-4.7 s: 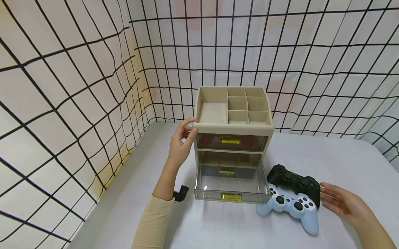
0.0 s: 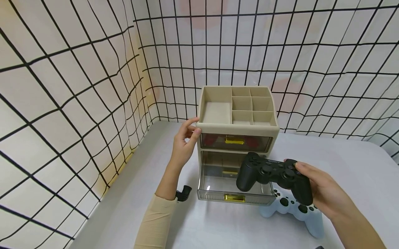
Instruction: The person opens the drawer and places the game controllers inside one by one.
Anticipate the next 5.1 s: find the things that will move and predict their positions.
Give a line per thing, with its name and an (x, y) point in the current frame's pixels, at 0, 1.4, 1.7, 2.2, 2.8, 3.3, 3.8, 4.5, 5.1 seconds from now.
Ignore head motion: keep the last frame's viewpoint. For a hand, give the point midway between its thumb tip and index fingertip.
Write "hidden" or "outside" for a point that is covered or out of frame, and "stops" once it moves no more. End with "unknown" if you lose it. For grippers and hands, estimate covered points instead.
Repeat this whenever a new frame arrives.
black game controller: (274, 174) (238, 169) (236, 170) (232, 174) (231, 177) (232, 178) (229, 177) (230, 174) (230, 174)
right hand: (295, 165) (255, 154) (250, 154) (244, 159) (244, 165) (247, 165) (248, 168) (253, 175) (246, 203)

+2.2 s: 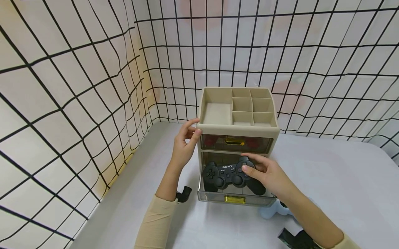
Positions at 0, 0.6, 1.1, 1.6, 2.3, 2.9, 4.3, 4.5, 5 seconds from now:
right hand: (244, 159) (244, 166) (248, 166) (248, 169) (253, 176) (246, 204) (232, 198) (232, 196) (232, 190)

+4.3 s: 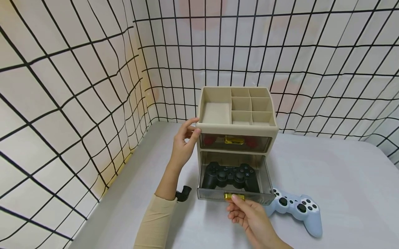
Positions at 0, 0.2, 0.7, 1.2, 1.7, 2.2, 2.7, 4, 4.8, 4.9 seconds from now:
clear drawer with gold handle: (235, 182) (235, 179) (235, 176) (234, 171) (234, 168) (233, 164) (233, 161) stops
right hand: (232, 197) (231, 194) (231, 189) (231, 183) (231, 176) (231, 168) (230, 162) (228, 167) (230, 174) (230, 173)

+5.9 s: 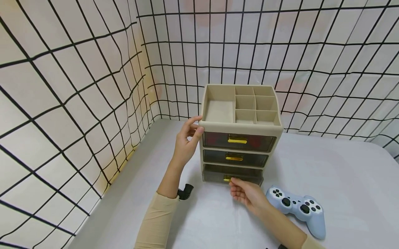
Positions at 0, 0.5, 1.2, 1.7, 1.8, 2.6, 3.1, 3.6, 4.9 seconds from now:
clear drawer with gold handle: (233, 175) (233, 179) (233, 184) (233, 187) stops
right hand: (233, 181) (233, 190) (233, 199) (233, 204) (233, 205) (232, 208) (240, 215) (265, 217) (329, 199)

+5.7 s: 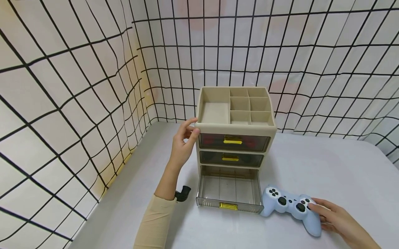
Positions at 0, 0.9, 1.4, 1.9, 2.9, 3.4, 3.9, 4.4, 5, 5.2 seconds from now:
light blue game controller: (292, 205) (294, 201) (299, 194) (292, 193) (278, 191) (264, 189) (251, 188) (242, 185) (232, 181) (230, 182)
right hand: (313, 200) (315, 192) (323, 188) unknown

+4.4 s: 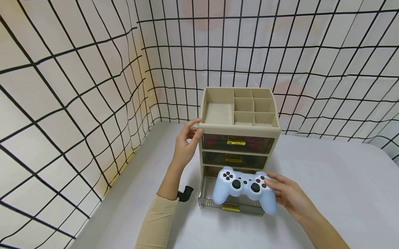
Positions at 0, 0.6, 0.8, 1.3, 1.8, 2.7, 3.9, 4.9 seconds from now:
light blue game controller: (245, 187) (235, 182) (233, 183) (230, 186) stops
right hand: (265, 175) (254, 170) (252, 171) (246, 173) (244, 176) (246, 179) (247, 180) (232, 210)

